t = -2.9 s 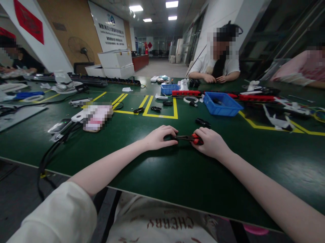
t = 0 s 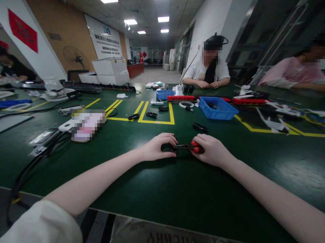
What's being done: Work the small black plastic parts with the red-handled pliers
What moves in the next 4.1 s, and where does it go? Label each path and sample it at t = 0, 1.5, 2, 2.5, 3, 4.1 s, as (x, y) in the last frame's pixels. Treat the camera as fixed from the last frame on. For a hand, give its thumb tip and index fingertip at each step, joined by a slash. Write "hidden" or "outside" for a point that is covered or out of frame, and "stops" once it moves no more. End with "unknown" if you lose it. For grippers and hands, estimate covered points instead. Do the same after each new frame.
small black plastic part: (169, 148) (167, 146) (167, 146) (167, 145) (167, 145) (164, 141)
left hand: (176, 156)/(176, 149) (176, 153)/(174, 148) (176, 154)/(174, 148) (175, 153)/(177, 143) (175, 153)/(175, 145) (169, 143)/(171, 144)
right hand: (193, 150)/(194, 147) (191, 149)/(191, 144) (188, 150)/(191, 144) (189, 150)/(193, 146) (190, 149)/(192, 144) (194, 151)/(191, 139)

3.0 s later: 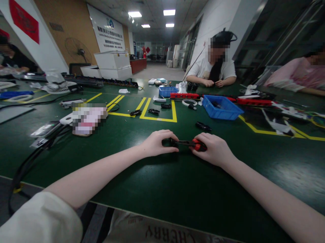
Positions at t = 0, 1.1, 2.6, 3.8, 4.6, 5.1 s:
left hand: (177, 151)/(178, 143) (172, 140)/(173, 142) (171, 149)/(172, 143) (172, 146)/(170, 138) (169, 143)/(169, 138) (169, 142)/(173, 137)
right hand: (192, 148)/(195, 143) (197, 150)/(194, 137) (194, 147)/(195, 136) stops

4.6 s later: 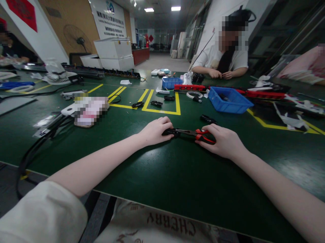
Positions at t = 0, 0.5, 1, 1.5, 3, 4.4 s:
left hand: (173, 136)/(173, 131) (172, 135)/(176, 130) (173, 136)/(175, 134) (172, 136)/(175, 133) (173, 135)/(178, 129) (172, 135)/(179, 128)
right hand: (198, 141)/(201, 132) (199, 141)/(202, 131) (200, 138)/(203, 125) (199, 140)/(200, 129) stops

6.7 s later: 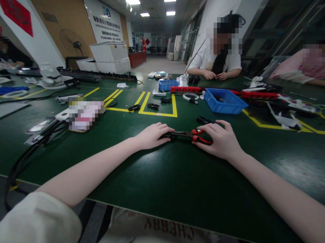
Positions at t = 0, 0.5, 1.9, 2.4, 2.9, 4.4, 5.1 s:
left hand: (170, 139)/(175, 132) (170, 139)/(175, 132) (167, 138)/(173, 137) (168, 141)/(173, 136) (170, 141)/(171, 138) stops

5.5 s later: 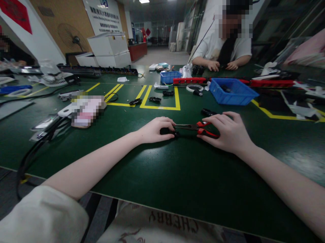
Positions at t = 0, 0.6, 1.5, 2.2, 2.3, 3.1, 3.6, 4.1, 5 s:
left hand: (174, 136)/(174, 134) (174, 136)/(173, 134) (175, 135)/(177, 122) (175, 136)/(176, 128) (175, 137)/(176, 128) (176, 137)/(180, 126) stops

